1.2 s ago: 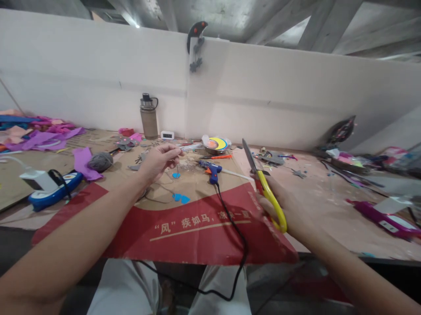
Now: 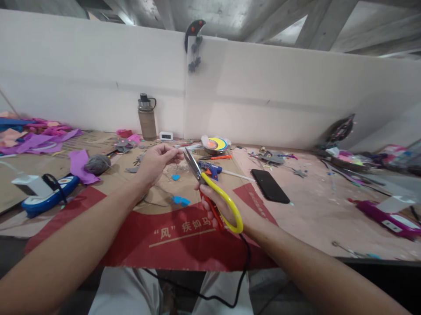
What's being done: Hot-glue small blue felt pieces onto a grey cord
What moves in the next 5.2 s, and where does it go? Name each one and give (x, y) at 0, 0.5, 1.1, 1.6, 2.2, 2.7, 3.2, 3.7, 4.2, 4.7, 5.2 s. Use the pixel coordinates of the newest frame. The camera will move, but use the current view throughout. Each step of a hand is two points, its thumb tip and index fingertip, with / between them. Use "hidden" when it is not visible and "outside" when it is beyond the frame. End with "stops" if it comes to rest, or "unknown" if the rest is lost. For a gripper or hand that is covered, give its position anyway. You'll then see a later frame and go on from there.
scissors with yellow and red handles: (213, 192) (211, 193) (213, 194) (255, 209) (226, 200) (264, 205) (260, 201) stops
small blue felt piece: (176, 177) (176, 177) (176, 177) (176, 177) (176, 177) (176, 177) (176, 177) (176, 177) (180, 169) (192, 165) (185, 162)
thin grey cord: (166, 191) (166, 191) (165, 190) (154, 186) (165, 189) (169, 189) (177, 183) (166, 192) (170, 193) (171, 196) (167, 192)
left hand: (182, 150)/(179, 154) (184, 153)/(181, 157) (182, 153)/(180, 157) (148, 124)/(150, 128) (183, 151)/(183, 156) (185, 155)/(186, 159) (191, 160)/(189, 167) (182, 167)/(181, 167) (180, 172)/(178, 171) (188, 170)/(190, 162) (189, 164)/(183, 164)
right hand: (198, 184)/(197, 191) (197, 184)/(195, 190) (202, 185)/(200, 192) (260, 209)/(246, 201) (238, 209)/(228, 195) (274, 210)/(265, 202) (195, 160)/(191, 155) (211, 147)/(212, 152) (202, 155)/(204, 159) (192, 166)/(194, 166) (197, 164)/(194, 166)

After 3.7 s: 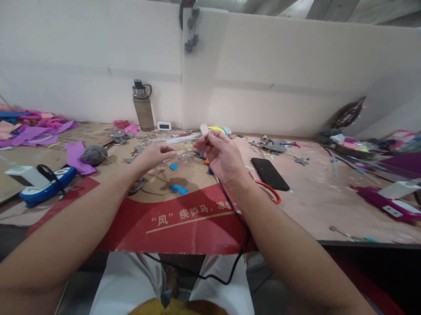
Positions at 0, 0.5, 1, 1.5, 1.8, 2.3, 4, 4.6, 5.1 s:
blue hot glue gun: (207, 161) (207, 161) (207, 161) (207, 161) (207, 161) hidden (213, 144) (200, 138) (197, 142)
small blue felt piece: (174, 166) (177, 159) (189, 153) (182, 151) (182, 153) (187, 157) (173, 149) (168, 147) (170, 147)
left hand: (179, 156)/(178, 156) (177, 162)/(175, 160) (185, 158)/(186, 150) (185, 153)/(179, 153) (186, 156)/(184, 156) (192, 160)/(190, 161) (176, 151)/(171, 152) (172, 149)/(167, 151) (171, 149)/(168, 152)
right hand: (207, 133)/(208, 138) (199, 143)/(201, 147) (189, 154)/(190, 154) (193, 152)/(191, 155) (192, 156)/(186, 156) (193, 158)/(189, 160) (211, 152)/(211, 152) (202, 159)/(205, 145) (196, 154)/(197, 147)

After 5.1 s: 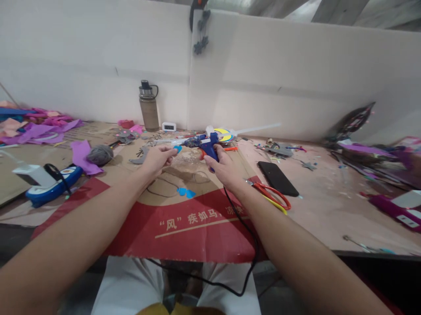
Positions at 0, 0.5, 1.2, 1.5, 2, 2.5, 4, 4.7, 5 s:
small blue felt piece: (178, 148) (178, 148) (179, 148) (178, 148) (178, 148) (180, 148) (190, 157) (195, 161) (195, 160)
thin grey cord: (161, 180) (161, 180) (161, 180) (161, 180) (161, 180) (161, 180) (169, 185) stops
left hand: (178, 151)/(174, 153) (179, 150)/(175, 153) (179, 150)/(177, 153) (179, 150)/(176, 153) (180, 150)/(176, 154) (181, 150)/(177, 152) (191, 157)/(188, 157) (197, 161)/(196, 160) (196, 161)/(196, 159)
right hand: (205, 156)/(205, 148) (204, 157)/(204, 146) (204, 157)/(208, 145) (204, 157)/(208, 145) (204, 157)/(208, 144) (210, 154)/(210, 148) (202, 157)/(203, 159) stops

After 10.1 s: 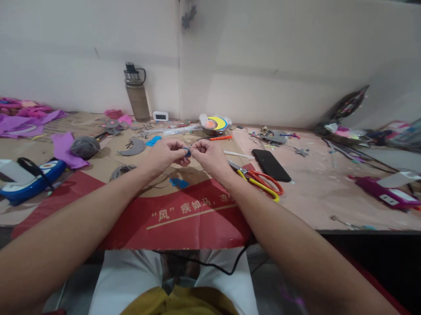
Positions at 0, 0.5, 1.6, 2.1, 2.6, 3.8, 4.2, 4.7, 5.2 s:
blue hot glue gun: hidden hidden (208, 150) (217, 135) (203, 132) (198, 134) (203, 133) (203, 132) (195, 136)
small blue felt piece: (187, 153) (186, 150) (172, 138) (167, 134) stops
left hand: (191, 151)/(190, 152) (190, 149)/(186, 151) (174, 140)/(172, 140) (169, 135)/(168, 134) (166, 134)/(164, 136) stops
right hand: (190, 150)/(193, 152) (189, 148)/(191, 151) (207, 156)/(212, 159) (213, 147)/(215, 144) (200, 150)/(197, 135) (200, 154)/(195, 135) (200, 151)/(198, 133) (199, 150)/(197, 134) (197, 158)/(194, 140)

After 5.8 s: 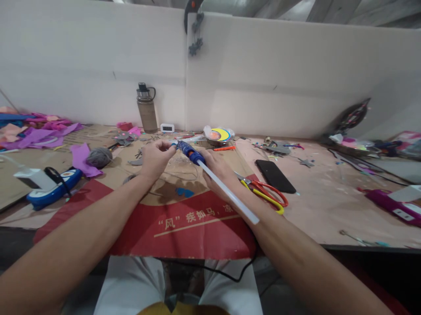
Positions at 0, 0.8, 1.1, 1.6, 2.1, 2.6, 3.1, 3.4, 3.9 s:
blue hot glue gun: (190, 152) (210, 155) (212, 161) hidden hidden hidden hidden hidden hidden
small blue felt piece: (174, 145) hidden hidden (196, 158) stops
thin grey cord: (170, 179) (170, 181) (175, 178) (188, 178) stops
left hand: (175, 146)/(173, 149) (179, 147)/(179, 147) (186, 155)/(190, 153) (191, 158)/(195, 155) (196, 156)/(193, 156) (199, 157)/(197, 157) (199, 158)/(197, 158) (199, 155)/(195, 158) (197, 155)/(195, 158)
right hand: (204, 167)/(193, 152) (207, 161)/(209, 161) (215, 155)/(218, 157) (200, 156)/(202, 156) (201, 156)/(201, 158) stops

